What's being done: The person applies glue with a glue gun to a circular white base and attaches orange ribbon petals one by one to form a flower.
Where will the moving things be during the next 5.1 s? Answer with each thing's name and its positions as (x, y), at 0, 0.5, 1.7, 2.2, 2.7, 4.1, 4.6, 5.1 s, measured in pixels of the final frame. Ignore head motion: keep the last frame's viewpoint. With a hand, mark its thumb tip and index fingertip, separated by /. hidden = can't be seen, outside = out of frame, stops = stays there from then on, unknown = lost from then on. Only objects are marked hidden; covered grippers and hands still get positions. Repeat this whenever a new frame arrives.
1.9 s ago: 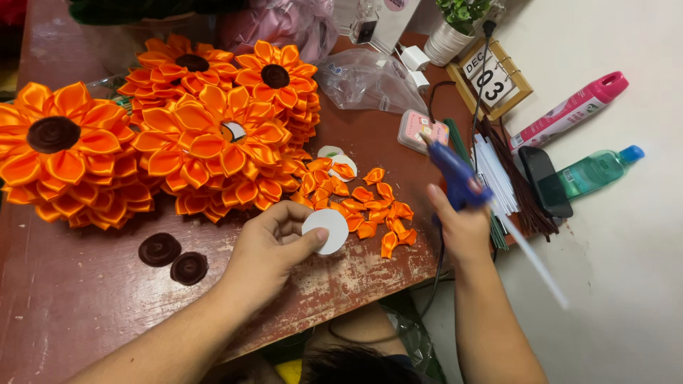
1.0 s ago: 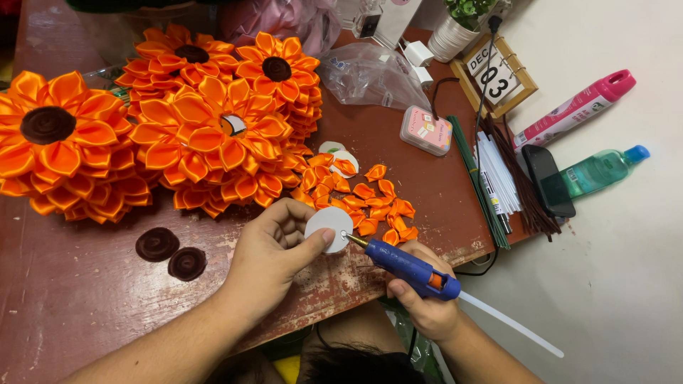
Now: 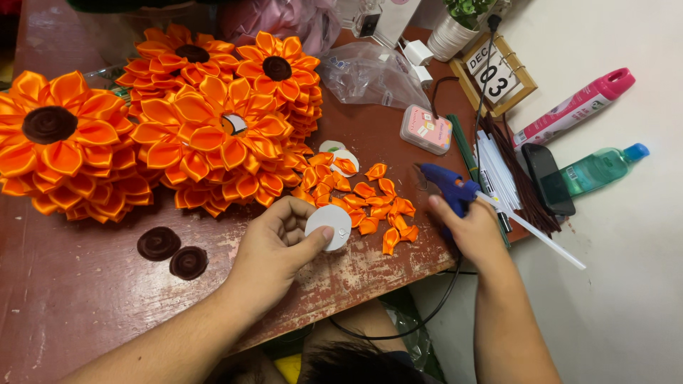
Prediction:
blue hot glue gun: (449, 187) (450, 188) (450, 188) (450, 188) (450, 188) (447, 185) (424, 234) (417, 237)
white circular base: (328, 227) (326, 227) (328, 229) (331, 230) (334, 236) (331, 228) (339, 237) (338, 238)
orange ribbon petal: (368, 225) (368, 225) (348, 235) (356, 240) (354, 241) (336, 255) (331, 264) (330, 265)
left hand: (328, 231)/(323, 220) (327, 233)/(320, 223) (330, 233)/(323, 224) (330, 235)/(324, 224) (336, 239)/(326, 231) (322, 231)/(338, 207) (331, 237)/(333, 230) (331, 238)/(334, 229)
right hand: (430, 197)/(445, 192) (364, 244)/(365, 216) (347, 237)/(367, 221) (363, 227)/(367, 215) (347, 244)/(350, 240) (437, 197)/(439, 191) (411, 253)/(407, 247) (404, 254)/(398, 250)

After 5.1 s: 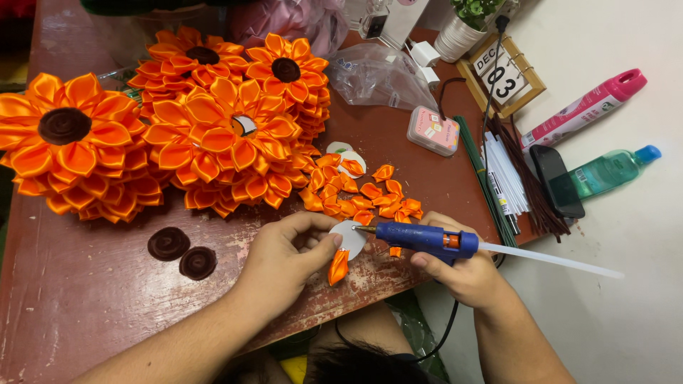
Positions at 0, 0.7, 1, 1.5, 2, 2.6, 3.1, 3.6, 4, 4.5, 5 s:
blue hot glue gun: (426, 239) (467, 183) (466, 185) (470, 184) (470, 184) (470, 184) (470, 184) (470, 184) (470, 184) (470, 184) (472, 198)
white circular base: (346, 240) (343, 234) (342, 232) (342, 228) (341, 229) (343, 233) (345, 234) (345, 237) (347, 238) (346, 234) (350, 223)
orange ribbon petal: (338, 267) (336, 262) (335, 259) (335, 256) (335, 256) (335, 259) (337, 261) (335, 264) (338, 266) (340, 261) (349, 253)
orange ribbon petal: (411, 208) (411, 208) (411, 208) (412, 201) (413, 194) (381, 208) (358, 212) (360, 211) (361, 212) (356, 212) (348, 197)
left hand: (340, 239)/(342, 231) (335, 234)/(335, 226) (329, 230)/(333, 220) (330, 229)/(333, 218) (329, 228)/(331, 219) (336, 233)/(338, 222) (337, 235)/(342, 223) (337, 237)/(345, 225) (340, 238)/(347, 226) (337, 235)/(340, 225) (336, 226)/(338, 215)
right hand: (412, 256)/(406, 251) (454, 183)/(457, 188) (460, 219)/(484, 238) (405, 190)/(397, 174) (405, 202)/(410, 181) (370, 216)/(372, 206) (353, 212)/(356, 208) (349, 222)/(355, 226) (351, 225)/(357, 226) (442, 241)/(469, 263) (456, 212)/(460, 194)

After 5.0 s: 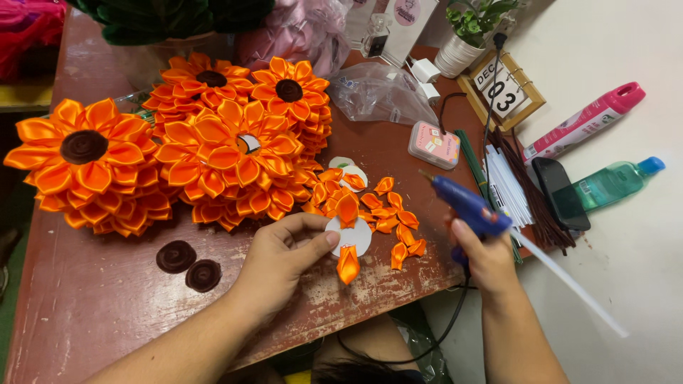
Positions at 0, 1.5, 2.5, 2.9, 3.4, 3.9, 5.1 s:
blue hot glue gun: (470, 210) (438, 247) (465, 206) stops
orange ribbon petal: (347, 210) (347, 212) (346, 210) (345, 207) (345, 208) (346, 210) (361, 224)
orange ribbon petal: (408, 219) (408, 219) (408, 219) (403, 212) (394, 221) (389, 230) (381, 247)
orange ribbon petal: (404, 234) (404, 234) (404, 234) (404, 234) (384, 226) (307, 281) (307, 281)
right hand: (455, 224)/(459, 206) (426, 266)/(436, 259) (429, 247)/(424, 235) (407, 224)/(393, 203) (400, 223)/(397, 210) (387, 235)/(389, 227) (367, 248)/(369, 245)

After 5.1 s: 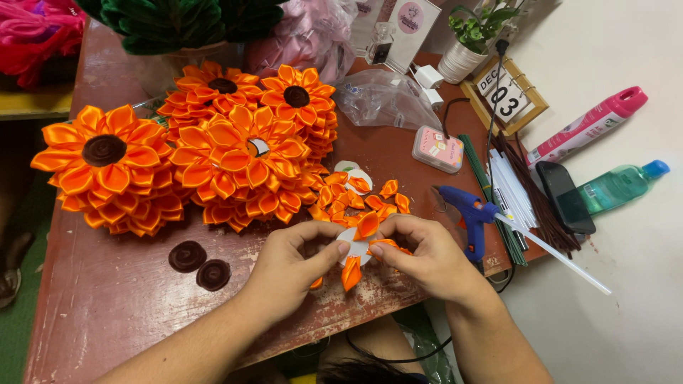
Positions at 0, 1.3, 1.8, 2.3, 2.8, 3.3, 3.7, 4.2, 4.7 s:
blue hot glue gun: (470, 209) (470, 209) (470, 209) (465, 229) (434, 273) (429, 272) stops
white circular base: (355, 245) (356, 235) (361, 234) (355, 225) stops
orange ribbon petal: (351, 273) (339, 254) stops
orange ribbon petal: (367, 225) (342, 215) (333, 219) (323, 215) stops
orange ribbon petal: (386, 246) (383, 225) (379, 218) (368, 204) stops
left hand: (347, 247)/(354, 236) (337, 236)/(337, 235) (339, 240)/(336, 237) (334, 234)/(332, 231) (334, 234)/(338, 227) (336, 236)/(338, 227) (337, 238)/(339, 228) (336, 237)/(338, 227) (337, 237)/(335, 233)
right hand: (373, 248)/(375, 246) (373, 242)/(373, 223) (445, 271)/(473, 289) (446, 241)/(466, 222) (416, 281)/(418, 280) (411, 279)/(418, 279) (411, 276)/(410, 269) (410, 274)/(415, 273) (410, 278)/(416, 271)

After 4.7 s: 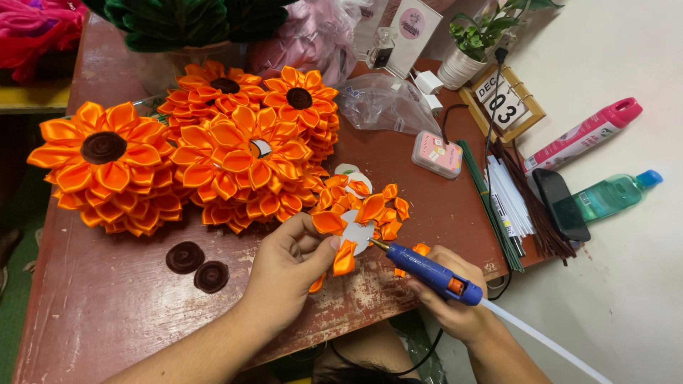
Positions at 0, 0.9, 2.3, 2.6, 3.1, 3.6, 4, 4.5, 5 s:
blue hot glue gun: (432, 273) (421, 193) (464, 190) (458, 273) (433, 269) (434, 269) (453, 235) (467, 211) (466, 212)
white circular base: (355, 231) (383, 321) (380, 273) (346, 215) (349, 219) (349, 221) (347, 219) (343, 215) (343, 212)
orange ribbon petal: (344, 258) (357, 329) (357, 294) (333, 245) (336, 250) (336, 251) (334, 249) (330, 245) (328, 241)
orange ribbon petal: (328, 222) (360, 275) (346, 245) (307, 207) (311, 213) (312, 214) (311, 212) (308, 207) (305, 204)
orange ribbon petal: (370, 209) (394, 293) (386, 252) (354, 187) (358, 194) (360, 195) (359, 193) (353, 190) (351, 186)
left hand: (339, 241)/(336, 237) (362, 305)/(374, 298) (355, 273)/(371, 251) (323, 227)/(326, 211) (327, 231)/(330, 213) (327, 232)/(330, 214) (326, 230)/(329, 214) (323, 227)/(322, 208) (320, 224)/(321, 205)
right hand: (410, 283)/(416, 276) (402, 231)/(421, 196) (433, 224)/(459, 198) (435, 288)/(428, 267) (414, 282)/(405, 266) (415, 279)/(411, 280) (432, 246)/(440, 245) (452, 230)/(468, 244) (317, 306)/(321, 263)

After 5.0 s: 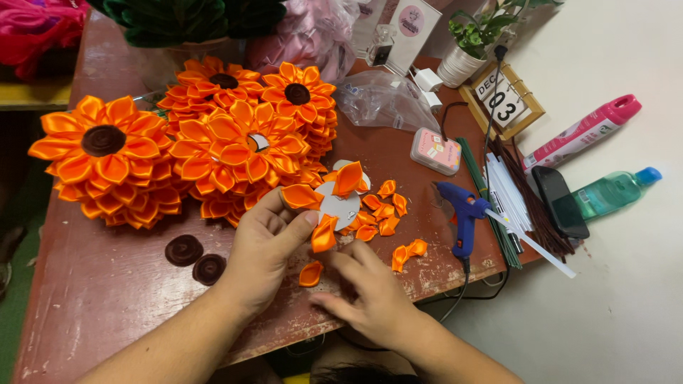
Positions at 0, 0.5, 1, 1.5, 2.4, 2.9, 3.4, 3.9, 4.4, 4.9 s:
white circular base: (338, 205) (338, 206) (339, 205) (338, 209) (343, 217) (344, 220) (347, 224) (350, 226) (337, 207) (341, 213)
orange ribbon petal: (323, 234) (325, 234) (324, 236) (326, 238) (329, 245) (331, 247) (333, 251) (334, 253) (326, 236) (327, 241)
orange ribbon petal: (301, 196) (302, 197) (302, 197) (304, 200) (311, 207) (314, 209) (319, 214) (323, 217) (304, 198) (308, 202)
orange ribbon petal: (347, 179) (349, 180) (350, 179) (351, 183) (360, 194) (364, 198) (368, 206) (372, 209) (352, 183) (354, 188)
orange ribbon petal: (311, 274) (316, 258) (342, 247) (374, 235) (360, 228) (367, 228) (369, 232) (370, 236) (363, 217) (366, 226)
left hand: (316, 216)/(317, 198) (316, 216)/(318, 198) (316, 218)/(319, 200) (319, 220)/(322, 198) (325, 226)/(326, 211) (327, 229)/(329, 213) (331, 234)/(330, 224) (332, 236)/(328, 232) (317, 217)/(317, 198) (320, 222)/(323, 202)
right hand: (313, 298)/(318, 256) (331, 276)/(338, 267) (322, 261)/(323, 240) (380, 238)/(384, 233) (369, 231)/(372, 223) (362, 236)/(363, 223) (361, 235)/(359, 230) (361, 238)/(358, 227) (396, 234)/(388, 240) (468, 260)/(478, 275)

